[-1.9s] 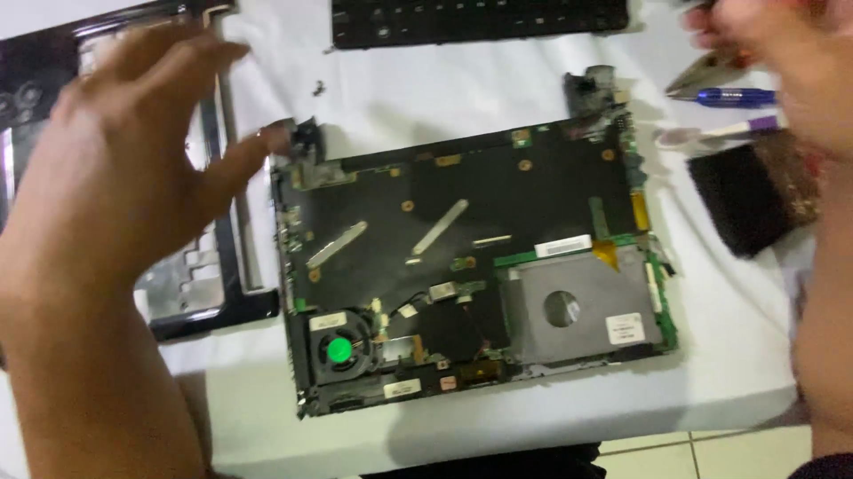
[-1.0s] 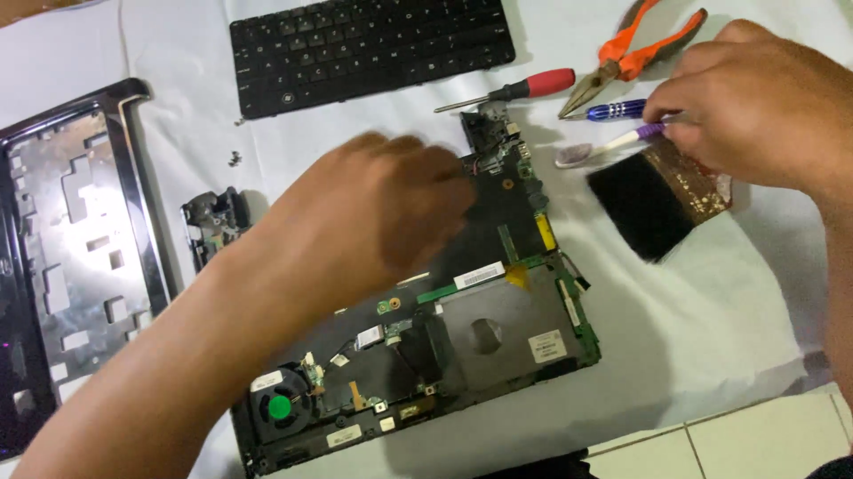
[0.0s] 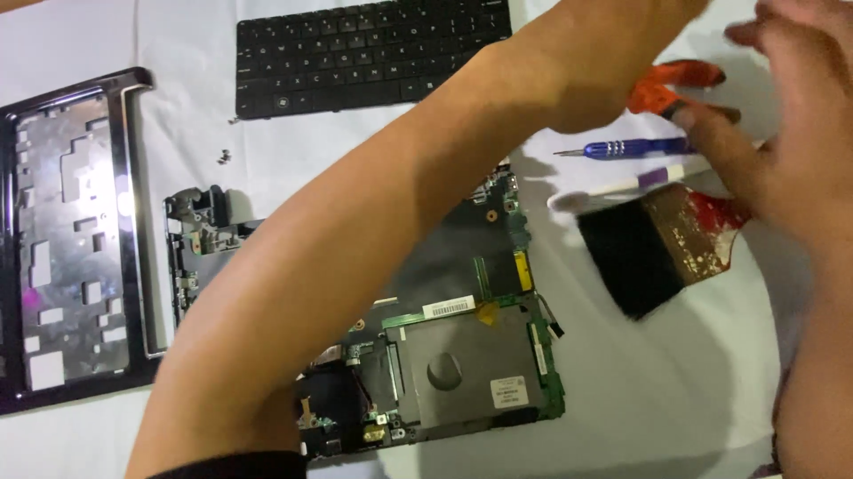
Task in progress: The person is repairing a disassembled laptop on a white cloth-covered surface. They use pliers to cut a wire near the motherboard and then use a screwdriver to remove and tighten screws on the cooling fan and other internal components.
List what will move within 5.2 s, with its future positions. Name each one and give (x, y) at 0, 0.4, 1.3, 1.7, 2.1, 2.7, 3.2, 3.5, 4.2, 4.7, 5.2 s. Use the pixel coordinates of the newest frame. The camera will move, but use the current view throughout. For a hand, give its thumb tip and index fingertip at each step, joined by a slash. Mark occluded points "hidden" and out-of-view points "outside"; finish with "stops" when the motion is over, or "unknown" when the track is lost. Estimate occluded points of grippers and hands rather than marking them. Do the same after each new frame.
orange-handled needle-nose pliers: (656, 94) (688, 157) (703, 176) (634, 219) (625, 223) (600, 224) (600, 239) (600, 240) (619, 238) (616, 241) (610, 231)
left hand: (630, 81)/(676, 41) (633, 142)/(686, 111) (344, 288)/(349, 280) (333, 325)/(360, 290) (340, 319)/(366, 289) (405, 358)/(432, 273) (395, 337)/(429, 266) (392, 333)/(429, 270) (393, 330)/(428, 266) (390, 332)/(426, 264) (408, 257)/(413, 239)
right hand: (691, 103)/(738, 23) (664, 166)/(676, 138) (711, 215)/(654, 199) (656, 240)/(677, 220) (639, 244)/(664, 230) (628, 230)/(614, 231) (620, 249)/(574, 210) (629, 243)/(575, 211) (649, 234)/(585, 202) (643, 252)/(586, 204) (675, 256)/(586, 181)

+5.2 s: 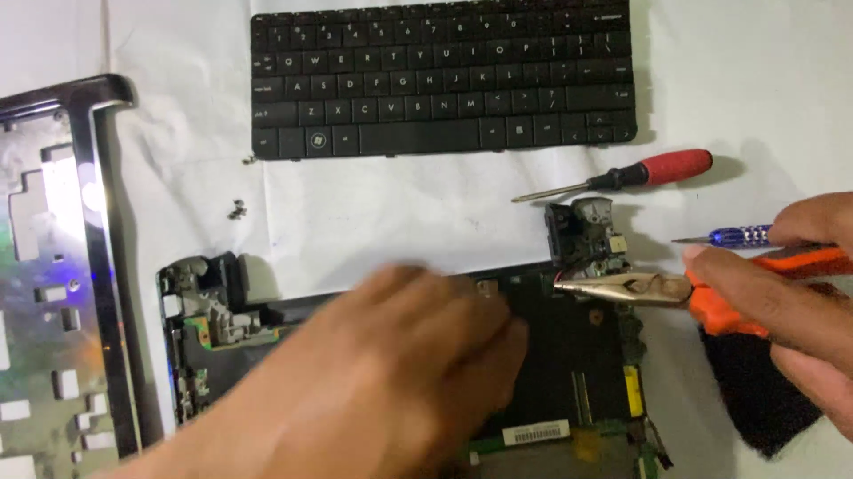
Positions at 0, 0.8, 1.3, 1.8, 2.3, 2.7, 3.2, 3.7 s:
orange-handled needle-nose pliers: (713, 295) (712, 276) (713, 259) (711, 256) (627, 444) (564, 459) (577, 461) (574, 451)
left hand: (518, 382)/(520, 351) (469, 444)/(484, 351) outside/(430, 388) outside/(381, 470) outside outside outside outside
right hand: (802, 340)/(705, 242) (761, 305)/(751, 269) (711, 305)/(757, 264) (713, 289)/(752, 266) (657, 472)/(656, 446) outside/(580, 455) outside/(591, 465) (597, 475)/(585, 446)

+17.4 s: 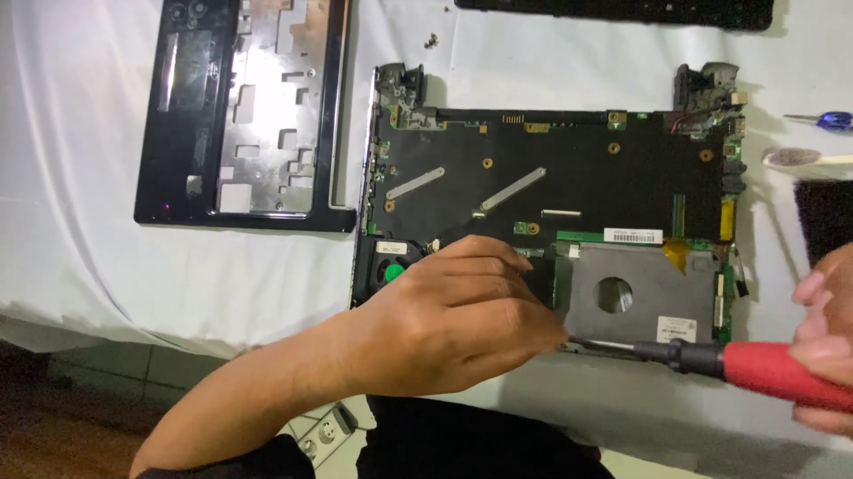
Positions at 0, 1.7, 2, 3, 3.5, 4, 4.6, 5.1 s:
red-handled screwdriver: (713, 359) hidden (562, 365) (562, 360) (555, 356) (547, 356) (563, 376) (541, 370)
left hand: (555, 333)/(555, 334) (539, 320)/(581, 307) (529, 368)/(535, 268) (560, 371)/(553, 232) (573, 362)/(568, 256) (568, 386)/(573, 264) (565, 383)/(576, 262) (558, 369)/(564, 250)

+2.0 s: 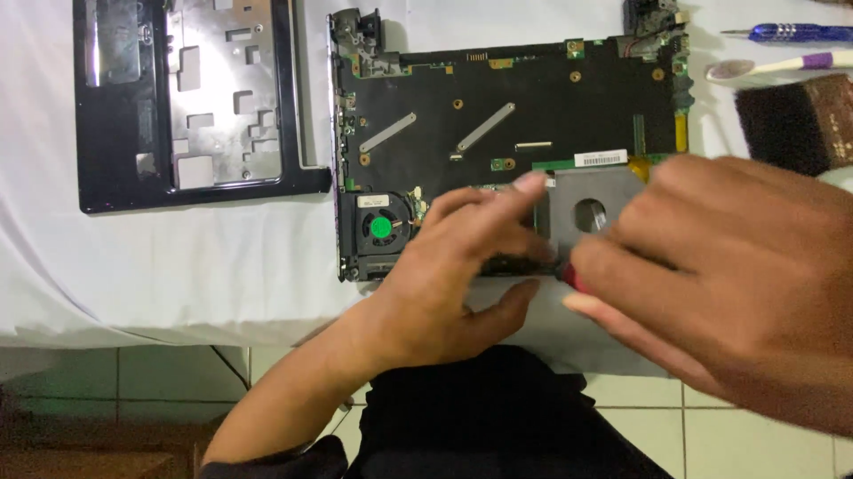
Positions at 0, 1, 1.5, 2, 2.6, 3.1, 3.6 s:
left hand: (536, 288)/(537, 182) (568, 280)/(557, 133) (578, 272)/(572, 157) (577, 293)/(580, 162) (574, 290)/(583, 158) (567, 278)/(572, 147) (577, 300)/(608, 180)
right hand: (562, 305)/(605, 265) (547, 283)/(617, 253) (559, 300)/(556, 231) (568, 303)/(560, 264) (554, 313)/(597, 261) (577, 300)/(554, 260) (569, 321)/(565, 290)

